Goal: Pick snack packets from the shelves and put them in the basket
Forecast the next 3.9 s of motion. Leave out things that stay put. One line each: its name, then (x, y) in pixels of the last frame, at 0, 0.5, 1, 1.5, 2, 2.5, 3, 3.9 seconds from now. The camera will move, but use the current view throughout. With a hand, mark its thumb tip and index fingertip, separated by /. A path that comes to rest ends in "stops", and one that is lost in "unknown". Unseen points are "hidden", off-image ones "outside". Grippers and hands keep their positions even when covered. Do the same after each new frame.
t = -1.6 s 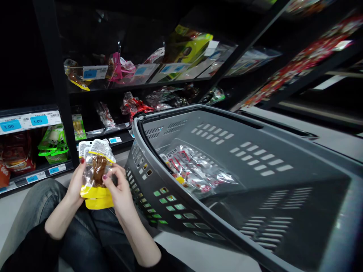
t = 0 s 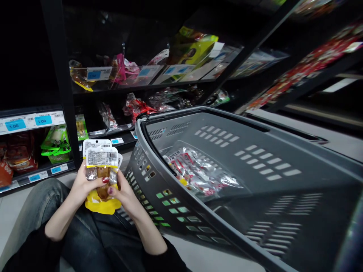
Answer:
left hand: (106, 178)/(98, 158) (107, 177)/(98, 159) (107, 176)/(98, 156) (107, 176)/(98, 156) (107, 176)/(97, 154) (107, 176)/(97, 154) (99, 167)/(97, 154) (89, 160)/(84, 152)
right hand: (107, 186)/(106, 166) (103, 184)/(107, 165) (103, 183)/(107, 165) (103, 183)/(107, 165) (102, 183)/(106, 165) (103, 183)/(106, 165) (104, 181)/(106, 166) (121, 170)/(118, 166)

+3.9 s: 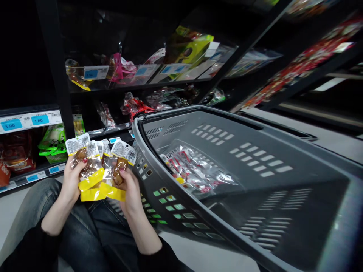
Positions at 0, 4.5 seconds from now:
bunch of yellow snack packets: (101, 171) (170, 172)
left hand: (86, 159)/(82, 152) (105, 50)/(110, 41)
right hand: (119, 168)/(115, 164) (138, 209)/(131, 199)

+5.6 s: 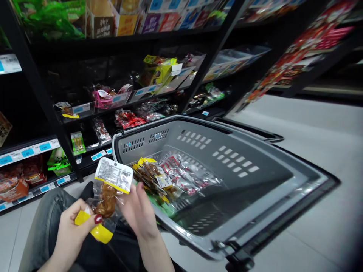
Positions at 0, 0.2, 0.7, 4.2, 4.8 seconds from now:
yellow-edged snack packet: (107, 201) (104, 200) (106, 204) (161, 175) (161, 175)
pink-edged snack packet: (125, 90) (125, 90) (125, 90) hidden (74, 187)
left hand: (102, 216)/(90, 221) (103, 216)/(90, 224) (102, 220)/(104, 210) unknown
right hand: (133, 181)/(112, 174) (109, 194)/(102, 185) (109, 201)/(100, 190) unknown

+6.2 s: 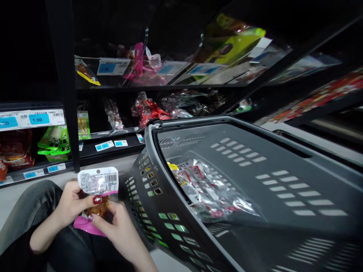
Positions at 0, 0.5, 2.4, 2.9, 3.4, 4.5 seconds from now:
pink-edged snack packet: (97, 202) (94, 203) hidden hidden hidden (128, 196)
pink-edged snack packet: (151, 66) (151, 66) (151, 66) (146, 43) (130, 66) (112, 198)
left hand: (100, 196)/(105, 184) (98, 192)/(103, 189) outside (172, 23)/(162, 18) unknown

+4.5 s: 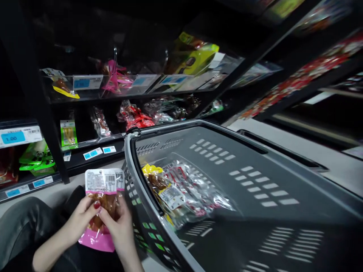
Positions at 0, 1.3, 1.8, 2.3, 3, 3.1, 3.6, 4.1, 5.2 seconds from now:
left hand: (98, 200)/(106, 194) (95, 205)/(102, 193) (95, 205)/(101, 194) (94, 205)/(100, 194) (94, 205)/(99, 195) (94, 205)/(99, 195) (94, 205)/(98, 196) (94, 205)/(97, 194) (139, 54)/(136, 52)
right hand: (99, 206)/(106, 191) (89, 217)/(95, 200) stops

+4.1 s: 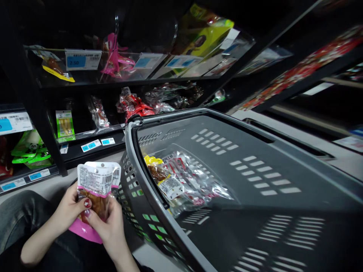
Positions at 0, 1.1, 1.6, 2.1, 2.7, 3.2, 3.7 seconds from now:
pink-edged snack packet: (111, 194) hidden hidden (96, 193) (100, 221) (98, 222) (99, 218)
pink-edged snack packet: (93, 203) hidden hidden (91, 197) (89, 221) (91, 215) (90, 216)
pink-edged snack packet: hidden hidden (117, 42) (136, 21) (73, 214) (85, 206) (83, 210)
left hand: (91, 198)/(95, 187) (142, 27)/(138, 25) (123, 38)/(119, 34) unknown

